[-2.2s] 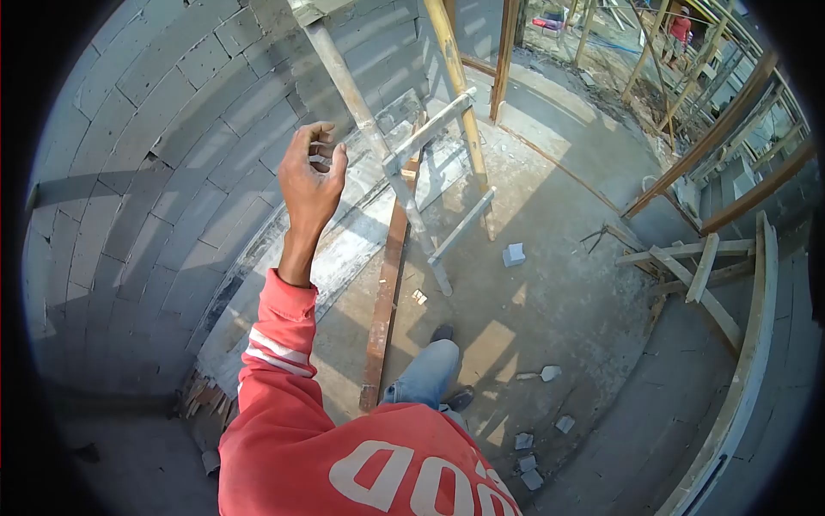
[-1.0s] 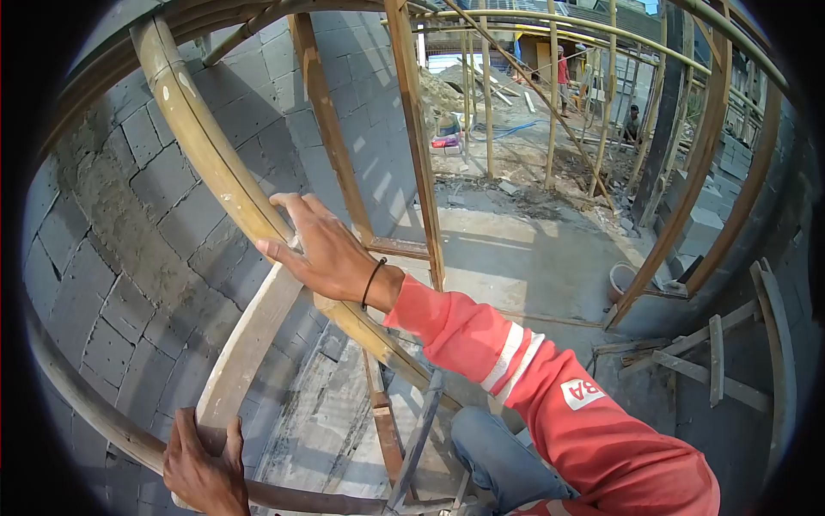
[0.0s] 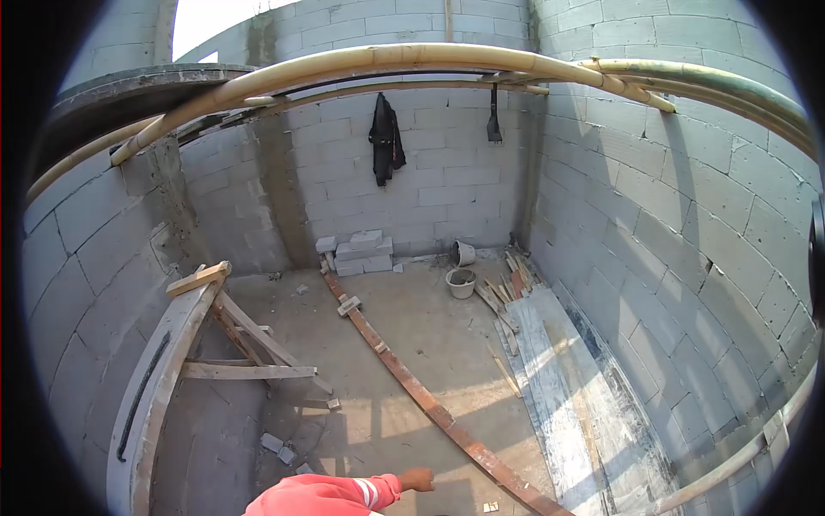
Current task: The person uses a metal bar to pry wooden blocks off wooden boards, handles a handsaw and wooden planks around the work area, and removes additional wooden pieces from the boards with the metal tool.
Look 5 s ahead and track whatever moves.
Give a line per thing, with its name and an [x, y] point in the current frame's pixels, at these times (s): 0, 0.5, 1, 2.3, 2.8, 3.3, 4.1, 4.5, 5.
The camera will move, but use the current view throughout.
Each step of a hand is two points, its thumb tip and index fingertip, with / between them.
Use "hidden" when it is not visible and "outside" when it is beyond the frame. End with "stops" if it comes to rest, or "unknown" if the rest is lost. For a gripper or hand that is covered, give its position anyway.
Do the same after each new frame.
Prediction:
handsaw with wooden handle: hidden hidden hidden hidden hidden [436, 44] [395, 155] [362, 255] [321, 369]
left hand: [434, 485]/[429, 478] [333, 512]/[330, 510] [337, 394]/[336, 392] unknown
right hand: outside/[720, 510] [557, 513]/[566, 506] [453, 427]/[457, 423] unknown

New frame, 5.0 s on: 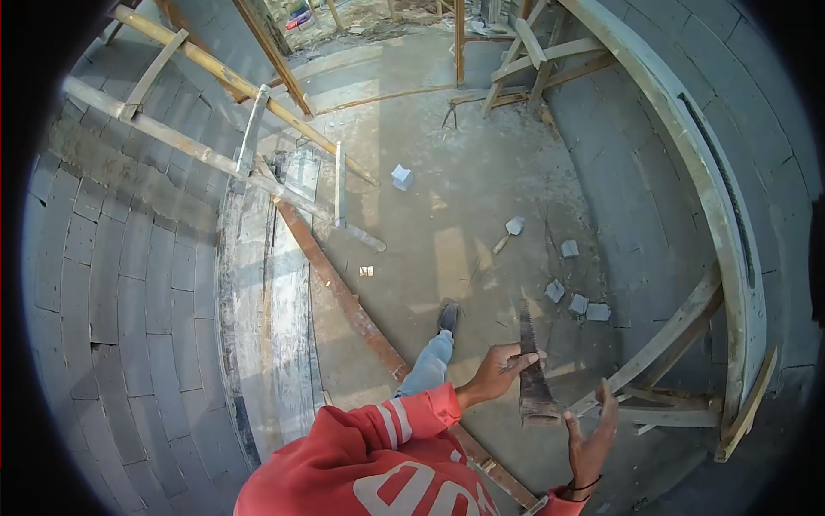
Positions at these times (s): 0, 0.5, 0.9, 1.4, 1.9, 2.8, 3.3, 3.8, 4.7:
handsaw with wooden handle: [534, 374] [458, 127] [443, 74] [402, 31] outside outside outside hidden hidden
left hand: [537, 356]/[543, 355] [427, 91]/[434, 98] [420, 67]/[423, 73] [384, 37]/[383, 38] outside outside outside unknown
right hand: [571, 409]/[604, 383] [499, 172]/[517, 151] [480, 95]/[476, 81] [428, 22]/[429, 24] outside outside outside unknown

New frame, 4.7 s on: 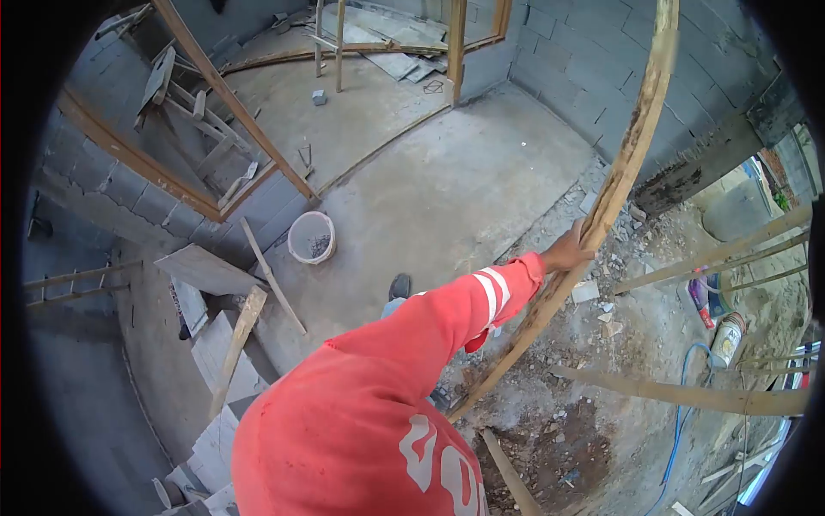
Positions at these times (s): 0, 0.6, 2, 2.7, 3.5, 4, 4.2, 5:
ribbed metal pry bar: [173, 40] [173, 40] [173, 40] [173, 40] [173, 40] [152, 81] [152, 56] [212, 39]
right hand: [469, 425]/[470, 419] [467, 281]/[464, 282] [347, 66]/[346, 69] [271, 37]/[270, 39] [260, 38]/[262, 40] [251, 27]/[251, 28] [243, 29]/[243, 30] [212, 29]/[214, 28]

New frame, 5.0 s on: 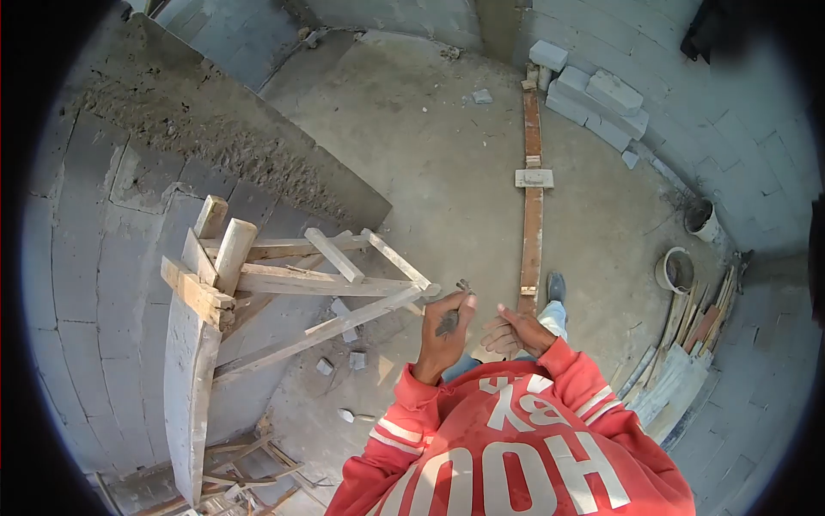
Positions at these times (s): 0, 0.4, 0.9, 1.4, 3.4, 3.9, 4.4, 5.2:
ribbed metal pry bar: [451, 317] [587, 297] [566, 232] [542, 305] [549, 276] [565, 227] [543, 313] [540, 309]
left hand: [472, 299]/[463, 317] [599, 318]/[596, 296] [577, 280]/[585, 290] [547, 329]/[550, 335] [551, 320]/[550, 317] [557, 283]/[558, 283] [561, 351]/[557, 346] [544, 330]/[552, 331]
right hand: [499, 304]/[494, 325] [578, 292]/[578, 293] [559, 238]/[559, 240] [539, 305]/[539, 313] [543, 285]/[542, 298] [553, 236]/[551, 248] [540, 307]/[542, 318] [538, 310]/[539, 315]

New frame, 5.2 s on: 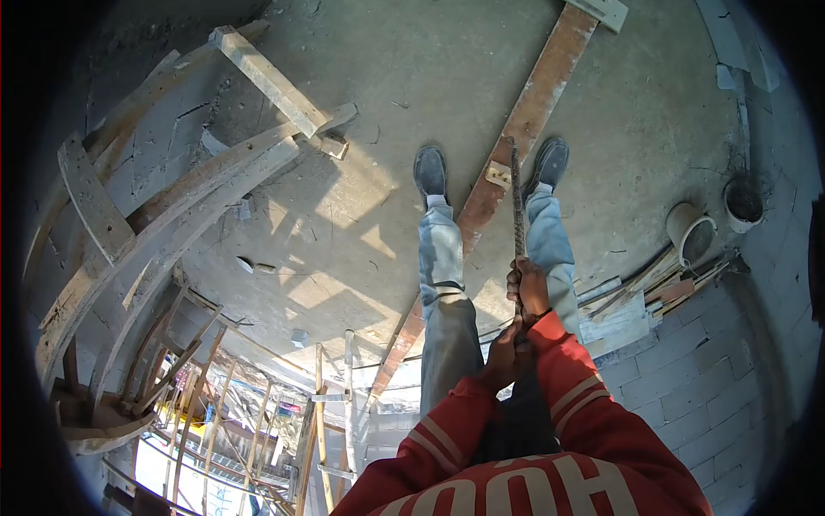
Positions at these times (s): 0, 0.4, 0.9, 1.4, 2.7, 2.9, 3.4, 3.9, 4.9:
ribbed metal pry bar: [520, 239] [525, 230] [483, 237] [484, 237] [519, 233] [504, 240] [528, 240] [560, 231] [584, 192]
small wooden block: [499, 174] [499, 174] [499, 174] [499, 174] [495, 202] [481, 199] stops
left hand: [514, 311]/[526, 322] [522, 310]/[530, 304] [459, 300]/[458, 315] [457, 303]/[462, 314] [561, 318]/[550, 309] [541, 337]/[532, 329] [551, 312]/[548, 306] [560, 289]/[577, 303] [487, 208]/[468, 202]
right hand: [518, 250]/[514, 261] [522, 251]/[536, 221] [472, 264]/[495, 230] [469, 270]/[496, 233] [522, 258]/[529, 219] [510, 274]/[514, 237] [529, 256]/[535, 225] [555, 239]/[556, 217] [622, 221]/[614, 197]

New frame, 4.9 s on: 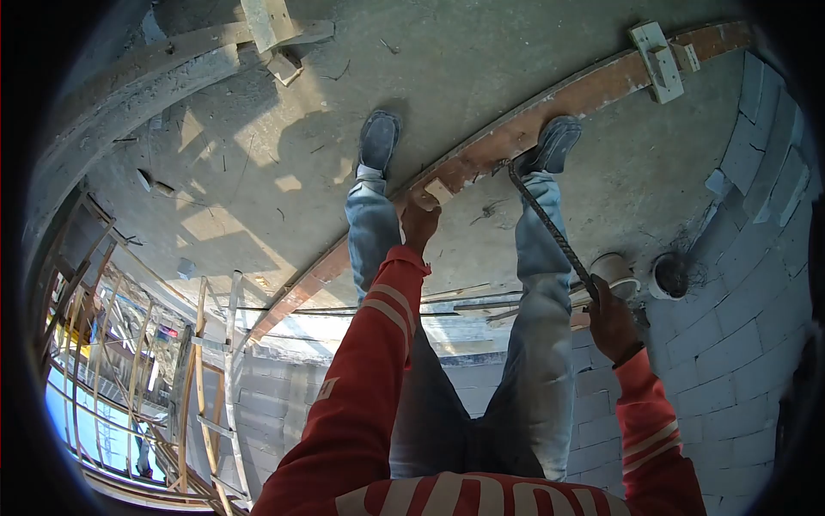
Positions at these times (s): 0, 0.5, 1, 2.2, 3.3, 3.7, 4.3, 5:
ribbed metal pry bar: [567, 252] [509, 280] [492, 281] [438, 282] [435, 294] [439, 278] [421, 280] [408, 275]
small wooden block: [438, 192] [451, 186] [453, 182] stops
left hand: [438, 204]/[417, 188] [448, 177]/[438, 172] [452, 180]/[447, 180] [436, 309]/[432, 308] [436, 291]/[423, 301] [441, 270]/[428, 277] [423, 287]/[403, 289] [408, 296]/[402, 288]
right hand: [594, 300]/[596, 272] [523, 346]/[519, 328] [508, 335]/[499, 326] [404, 356]/[411, 345] [397, 358]/[402, 345] [399, 354]/[396, 351] [362, 329]/[375, 326] [369, 330]/[374, 328]

